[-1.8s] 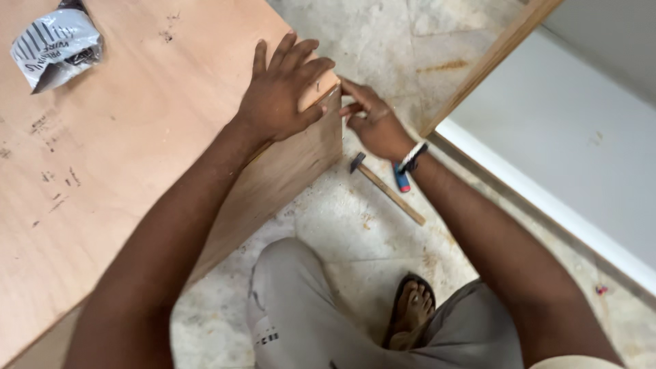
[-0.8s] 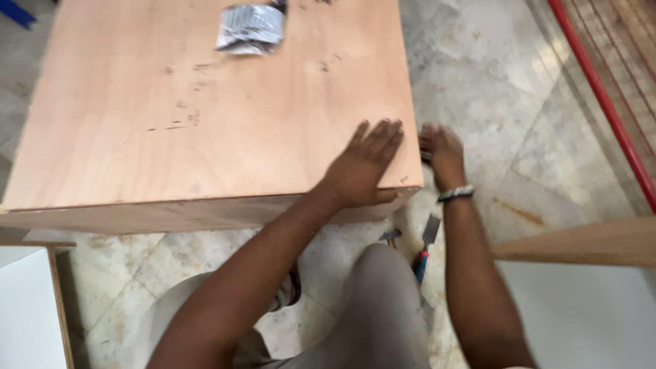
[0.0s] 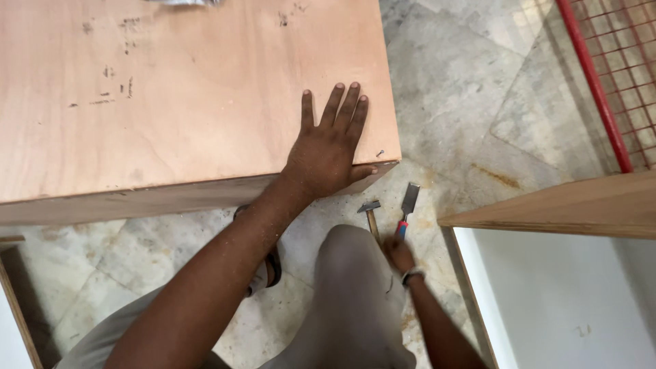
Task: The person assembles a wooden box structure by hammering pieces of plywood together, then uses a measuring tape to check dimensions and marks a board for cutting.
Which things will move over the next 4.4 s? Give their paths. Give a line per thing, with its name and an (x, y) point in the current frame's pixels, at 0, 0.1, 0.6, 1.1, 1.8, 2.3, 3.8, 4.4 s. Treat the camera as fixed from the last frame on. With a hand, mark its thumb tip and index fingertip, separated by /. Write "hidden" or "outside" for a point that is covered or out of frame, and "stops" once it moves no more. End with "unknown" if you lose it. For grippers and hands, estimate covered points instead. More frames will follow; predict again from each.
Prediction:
wooden-handled hammer: (375, 232) (377, 236) (403, 239) (399, 79) (381, 80) (386, 78) (455, 203) (453, 190)
right hand: (401, 225)/(399, 234) (387, 247)/(386, 257) (407, 259)/(407, 267) (404, 89)/(403, 87) (394, 89)/(405, 95) (393, 89)/(406, 91) (415, 212)/(416, 201) (429, 174)/(434, 139)

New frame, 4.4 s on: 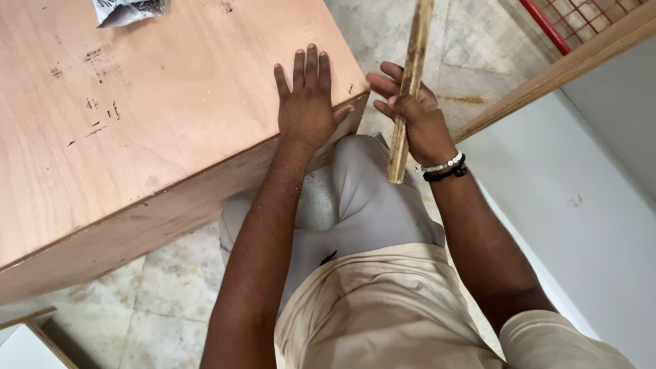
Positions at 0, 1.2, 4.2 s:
wooden-handled hammer: (412, 74) (434, 123) (398, 70)
left hand: (351, 108)/(321, 53) (355, 111)/(315, 49) (363, 21)/(332, 22)
right hand: (397, 96)/(391, 66) (429, 150)/(425, 137) (364, 104)/(376, 86)

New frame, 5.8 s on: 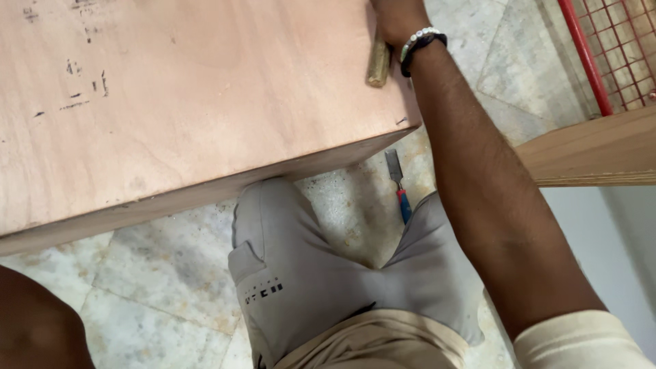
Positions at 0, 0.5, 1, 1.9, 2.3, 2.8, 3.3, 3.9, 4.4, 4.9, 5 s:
wooden-handled hammer: (385, 21) (387, 26) (387, 31) (381, 62) (597, 202) (485, 133) (474, 230) (474, 221) (435, 243) (467, 219) (472, 196)
right hand: outside/(375, 9) (379, 8)/(380, 16) (380, 16)/(380, 20) (390, 50)/(391, 51) (497, 104)/(491, 104) (467, 154)/(465, 129) (461, 255)/(446, 244) (462, 238)/(450, 234) (435, 269)/(424, 267) (453, 250)/(448, 235) (461, 213)/(455, 210)

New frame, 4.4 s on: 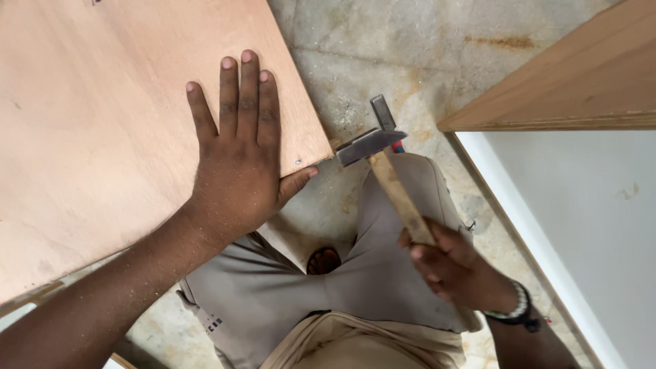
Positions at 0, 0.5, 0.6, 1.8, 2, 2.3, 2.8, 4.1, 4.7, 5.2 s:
wooden-handled hammer: (414, 220) (452, 184) (462, 149) hidden hidden hidden hidden (418, 158) (426, 147) (483, 139)
left hand: (318, 168)/(263, 75) (320, 171)/(266, 82) (321, 172)/(267, 84) (501, 186)/(502, 102) outside (623, 271)/outside (354, 151)/(305, 70) (318, 174)/(262, 85) (322, 174)/(271, 86) (321, 177)/(267, 90)
right hand: (415, 252)/(404, 249) (436, 225)/(430, 207) (451, 173)/(445, 169) (483, 223)/(497, 181) (555, 213)/(568, 177) outside/(646, 131) outside (411, 129)/(424, 135) (423, 154)/(434, 151) (468, 144)/(473, 155)

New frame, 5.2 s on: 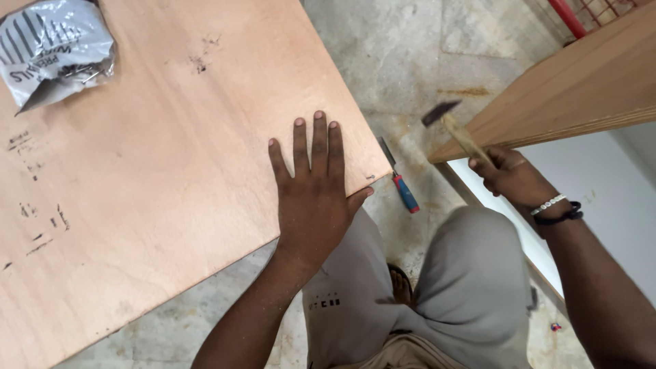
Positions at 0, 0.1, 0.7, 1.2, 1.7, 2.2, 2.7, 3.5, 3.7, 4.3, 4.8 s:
wooden-handled hammer: (480, 158) (483, 151) (378, 114) (367, 110) (368, 112) (368, 110) (367, 110) (372, 110) (388, 114) (458, 207) (467, 226)
left hand: (373, 193)/(333, 125) (372, 193)/(332, 125) (370, 188)/(329, 123) (368, 181)/(327, 120) (366, 177)/(327, 119) (364, 175)/(326, 117) (364, 175)/(325, 116) (364, 173)/(327, 116) (367, 176)/(323, 119) (369, 179)/(308, 122) (379, 170)/(361, 168)
right hand: (470, 163)/(474, 172) (461, 156)/(466, 161) (355, 122)/(358, 115) (345, 118)/(344, 102) (345, 110)/(342, 99) (344, 105)/(340, 96) (344, 103)/(340, 97) (348, 100)/(346, 96) (365, 106)/(367, 108) (441, 219)/(429, 201) (461, 233)/(443, 193)

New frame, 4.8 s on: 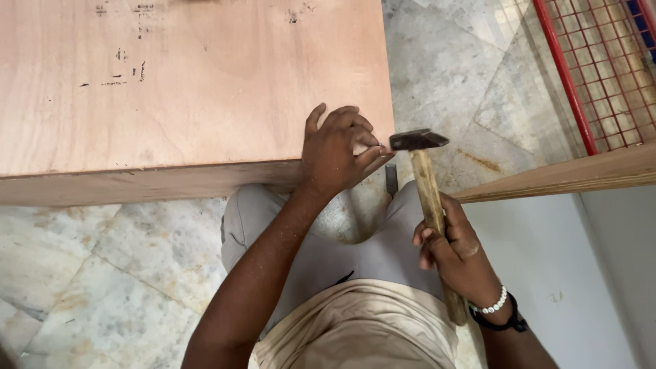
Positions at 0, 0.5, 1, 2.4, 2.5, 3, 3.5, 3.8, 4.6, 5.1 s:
wooden-handled hammer: (436, 223) (448, 215) (447, 215) (440, 234) (444, 219) (456, 196) (446, 223) (439, 224) (438, 236) (441, 233)
left hand: (386, 154)/(372, 149) (384, 153)/(370, 137) (365, 166)/(353, 89) (368, 167)/(355, 91) (374, 167)/(360, 92) (378, 162)/(364, 84) (375, 165)/(360, 88) stops
right hand: (429, 227)/(427, 192) (439, 221)/(433, 188) (443, 218)/(432, 185) (435, 231)/(430, 200) (440, 228)/(432, 197) (447, 212)/(437, 181) (441, 225)/(427, 192) (433, 227)/(420, 193) (431, 235)/(418, 203) (435, 233)/(423, 200)

